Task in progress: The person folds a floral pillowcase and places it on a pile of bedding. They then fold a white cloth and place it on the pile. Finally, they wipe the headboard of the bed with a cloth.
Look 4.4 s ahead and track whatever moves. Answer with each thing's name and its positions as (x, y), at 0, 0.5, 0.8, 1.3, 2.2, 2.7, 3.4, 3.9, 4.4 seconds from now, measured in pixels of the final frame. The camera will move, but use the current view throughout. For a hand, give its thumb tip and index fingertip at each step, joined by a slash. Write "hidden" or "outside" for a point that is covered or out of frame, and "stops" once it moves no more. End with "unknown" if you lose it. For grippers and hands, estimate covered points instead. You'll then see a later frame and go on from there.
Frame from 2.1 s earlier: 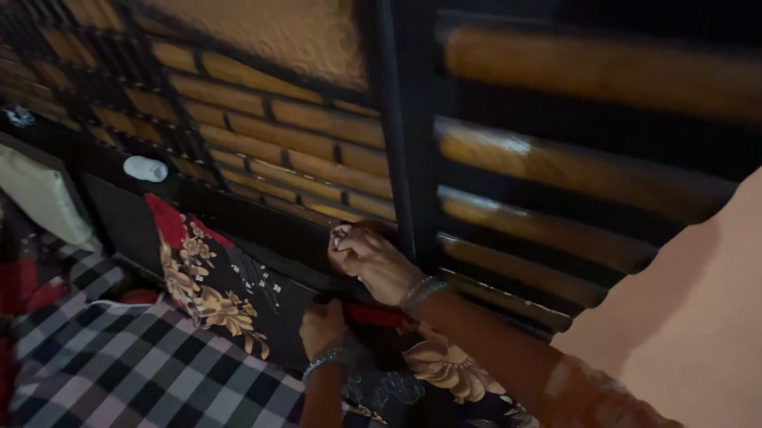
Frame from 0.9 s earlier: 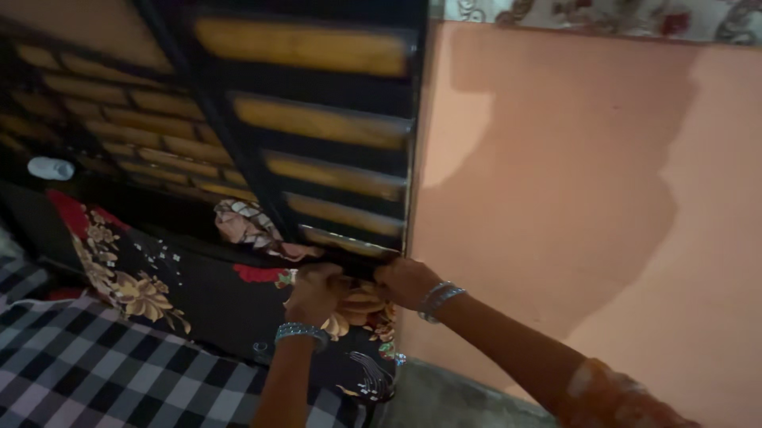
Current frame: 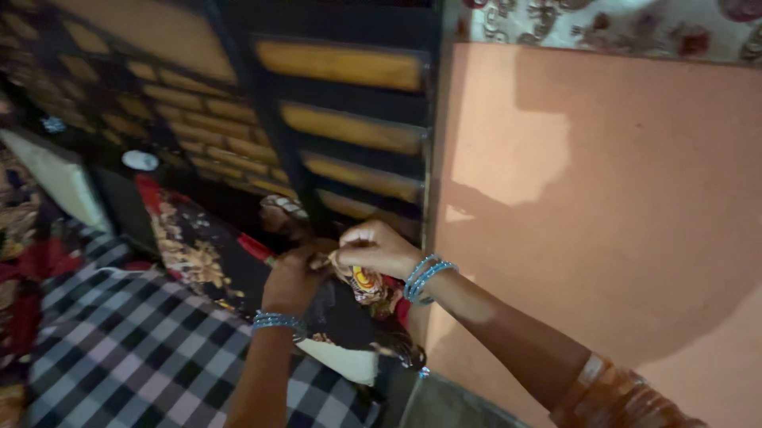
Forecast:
black floral pillowcase: (268, 285) (256, 263) (222, 269) (177, 276) (195, 238) (201, 231) (177, 241) (112, 292) outside
left hand: (328, 267)/(320, 249) (255, 276)/(250, 271) (175, 303)/(185, 295) (99, 294)/(100, 281) (160, 211)/(166, 217) (184, 177)/(179, 175) (84, 223)/(84, 229) outside outside
right hand: (339, 258)/(349, 269) (267, 205)/(265, 216) (209, 199)/(222, 206) (190, 215)/(189, 206) (213, 202)/(211, 198) (209, 195)/(207, 194) (220, 193)/(220, 187) (171, 227)/(170, 227) (19, 286)/(11, 271)

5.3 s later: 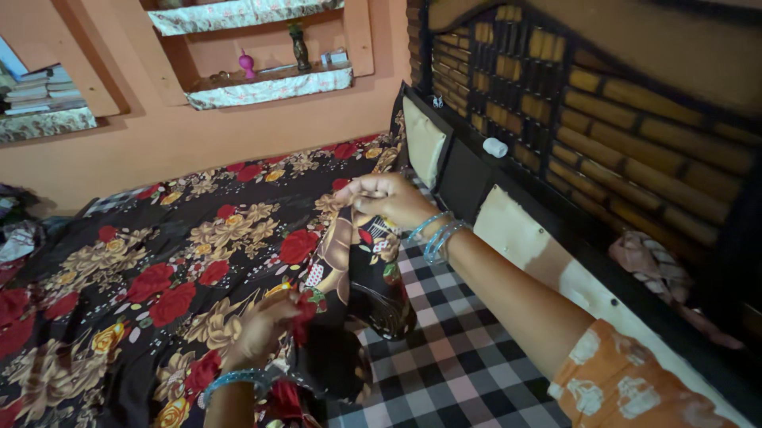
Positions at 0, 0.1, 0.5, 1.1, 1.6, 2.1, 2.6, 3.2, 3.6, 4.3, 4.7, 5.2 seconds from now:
black floral pillowcase: (345, 297) (347, 312) (364, 343) (388, 376) (369, 355) (344, 415) (308, 371) (79, 261) (280, 405) (430, 378) (496, 378) outside
left hand: (297, 303)/(306, 293) (309, 298)/(321, 289) (322, 286)/(327, 272) (352, 285)/(351, 261) (304, 330)/(311, 330) (331, 331)/(334, 332) (210, 412)/(209, 402) (81, 349)/(62, 318) (164, 379)/(164, 372) (303, 302)/(296, 288) (414, 300)/(394, 280) (652, 418)/(661, 427)
right hand: (356, 204)/(342, 198) (355, 208)/(345, 202) (337, 247)/(330, 246) (358, 301)/(369, 300) (448, 215)/(434, 225) (336, 358)/(351, 334) (371, 244)/(375, 234) (224, 223)/(206, 217) (323, 323)/(332, 312) (505, 326)/(506, 314) (590, 367)/(584, 353) outside

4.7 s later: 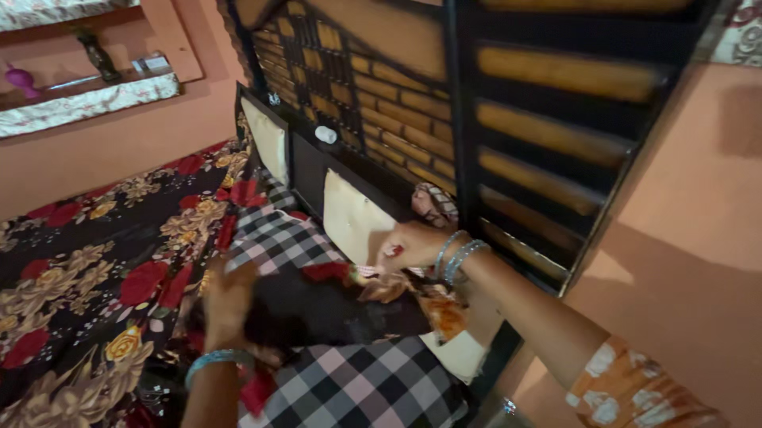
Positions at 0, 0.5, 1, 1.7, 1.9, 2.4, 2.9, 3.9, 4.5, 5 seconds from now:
black floral pillowcase: (327, 307) (449, 367) (495, 394) (543, 382) (562, 366) (529, 344) (511, 333) (492, 320) (485, 341) (480, 350)
cream padded headboard door: (387, 256) (387, 256) (387, 256) (387, 256) (387, 256) (387, 256) (387, 256) (387, 256) (409, 245) (412, 252)
left hand: (250, 265)/(233, 253) (413, 291)/(422, 297) (460, 330)/(461, 336) (568, 302)/(562, 304) (558, 287)/(552, 294) (522, 291)/(514, 288) (497, 275)/(489, 271) (448, 262)/(443, 257) (437, 280)/(434, 281) (423, 293)/(398, 288)
right hand: (385, 273)/(385, 266) (451, 292)/(456, 290) (546, 316)/(537, 322) (602, 336)/(564, 314) (599, 327)/(586, 324) (579, 284)/(576, 284) (557, 275)/(551, 272) (528, 279)/(532, 280) (521, 294)/(522, 293) (536, 322)/(529, 296)

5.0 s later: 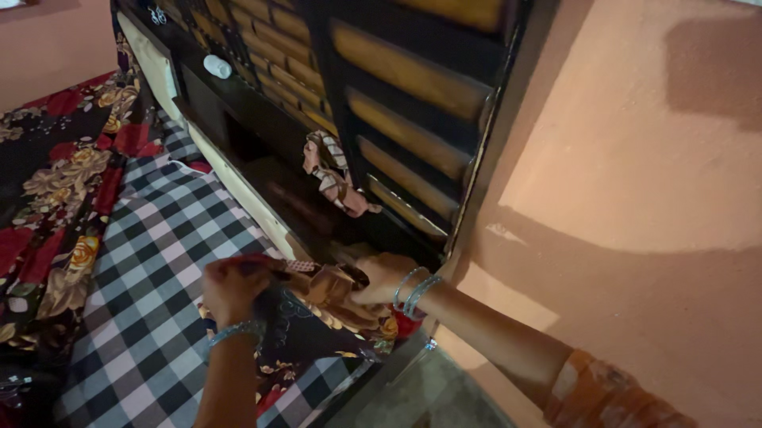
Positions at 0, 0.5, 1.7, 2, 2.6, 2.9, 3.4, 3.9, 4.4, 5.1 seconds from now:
black floral pillowcase: (304, 327) (280, 330) (277, 346) (286, 341) (272, 331) (268, 334) (272, 335) (272, 329) (297, 342) (320, 348)
cream padded headboard door: (262, 220) (261, 217) (245, 221) (245, 215) (258, 230) (254, 229) (251, 228) (254, 208) (264, 223) (263, 225)
left hand: (259, 267)/(232, 262) (353, 290)/(353, 276) (321, 282)/(310, 285) (322, 288)/(309, 288) (310, 303)/(307, 305) (306, 307)/(303, 302) (314, 288)/(294, 275) (315, 273)/(303, 250) (307, 268)/(291, 263) (314, 280)/(304, 283)
right hand: (350, 302)/(359, 272) (346, 301)/(358, 274) (368, 323)/(363, 312) (359, 301)/(356, 282) (336, 288)/(323, 270) (315, 287)/(322, 259) (299, 270)/(309, 263) (315, 253)/(315, 256) (310, 263)/(324, 239) (341, 275)/(338, 239)

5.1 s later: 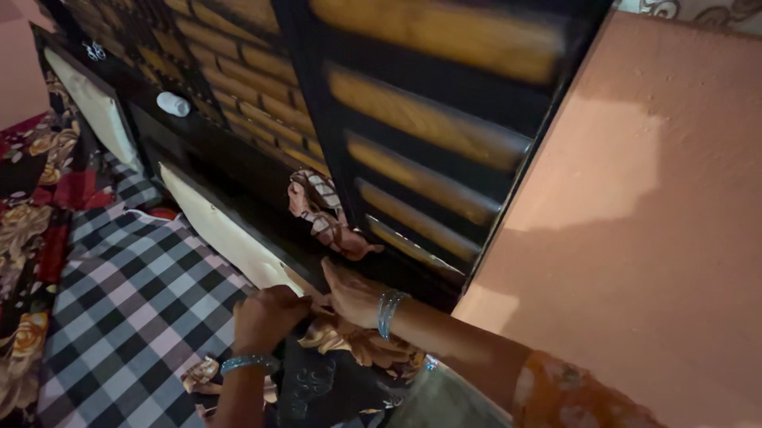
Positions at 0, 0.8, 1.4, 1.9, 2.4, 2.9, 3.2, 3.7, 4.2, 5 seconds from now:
black floral pillowcase: (321, 374) (329, 358) (300, 350) (255, 329) (219, 302) (186, 257) (193, 236) (175, 217) (172, 209) (174, 199)
cream padded headboard door: (250, 256) (263, 241) (239, 241) (207, 233) (177, 214) (158, 196) (169, 178) hidden hidden hidden
left hand: (308, 304)/(297, 308) (283, 275)/(284, 271) (262, 294)/(258, 286) (178, 282)/(180, 272) (153, 251)/(153, 239) (132, 208)/(127, 201) (124, 196)/(126, 184) (135, 166)/(123, 172) (117, 167)/(116, 171) (150, 167)/(142, 161)
right hand: (335, 296)/(328, 259) (327, 285)/(299, 262) (284, 282)/(279, 270) (250, 284)/(250, 274) (206, 259)/(205, 248) (176, 229)/(173, 218) (171, 203)/(169, 195) (166, 174)/(157, 159) (162, 162)/(158, 151) (154, 130)/(160, 132)

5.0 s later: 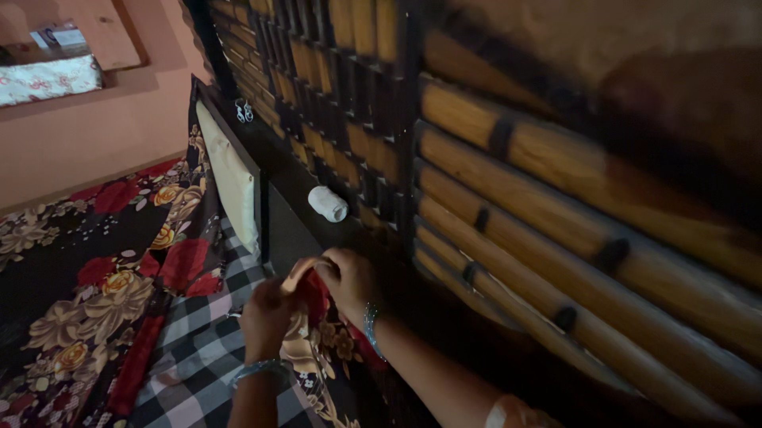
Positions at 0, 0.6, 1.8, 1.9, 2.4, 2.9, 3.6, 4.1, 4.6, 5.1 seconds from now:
black floral pillowcase: (321, 357) (311, 357) (312, 347) (311, 347) (302, 347) (305, 347) (295, 346) (305, 346) (304, 340) (310, 343)
left hand: (288, 294)/(277, 281) (268, 273)/(275, 281) (266, 272)/(270, 287) (270, 271)/(270, 278) (257, 275)/(270, 297) (267, 291)/(272, 291) (264, 291)/(253, 267) (273, 284)/(291, 291) (261, 278)/(265, 269) (270, 295)/(276, 294)
right hand: (317, 264)/(322, 264) (310, 247)/(318, 258) (304, 259)/(305, 264) (311, 255)/(313, 266) (304, 253)/(297, 256) (303, 262)/(298, 254) (315, 254)/(315, 250) (308, 272)/(302, 256) (319, 267)/(307, 262) (323, 269)/(320, 261)

